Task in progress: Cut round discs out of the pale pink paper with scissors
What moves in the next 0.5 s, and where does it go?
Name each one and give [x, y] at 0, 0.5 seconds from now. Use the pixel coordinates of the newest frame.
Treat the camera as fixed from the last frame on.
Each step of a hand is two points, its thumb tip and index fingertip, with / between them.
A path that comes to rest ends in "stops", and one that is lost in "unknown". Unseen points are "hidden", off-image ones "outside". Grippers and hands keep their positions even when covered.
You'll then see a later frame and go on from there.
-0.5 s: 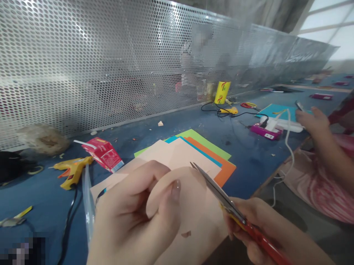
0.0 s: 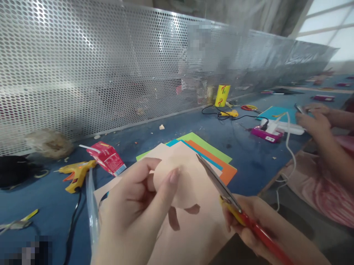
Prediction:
scissors with red and yellow handles: [237, 209] [220, 160]
pale pink paper disc: [178, 181] [173, 164]
left hand: [177, 167]/[173, 182] [180, 170]/[162, 156]
right hand: [236, 220]/[225, 213] [193, 168]/[196, 172]

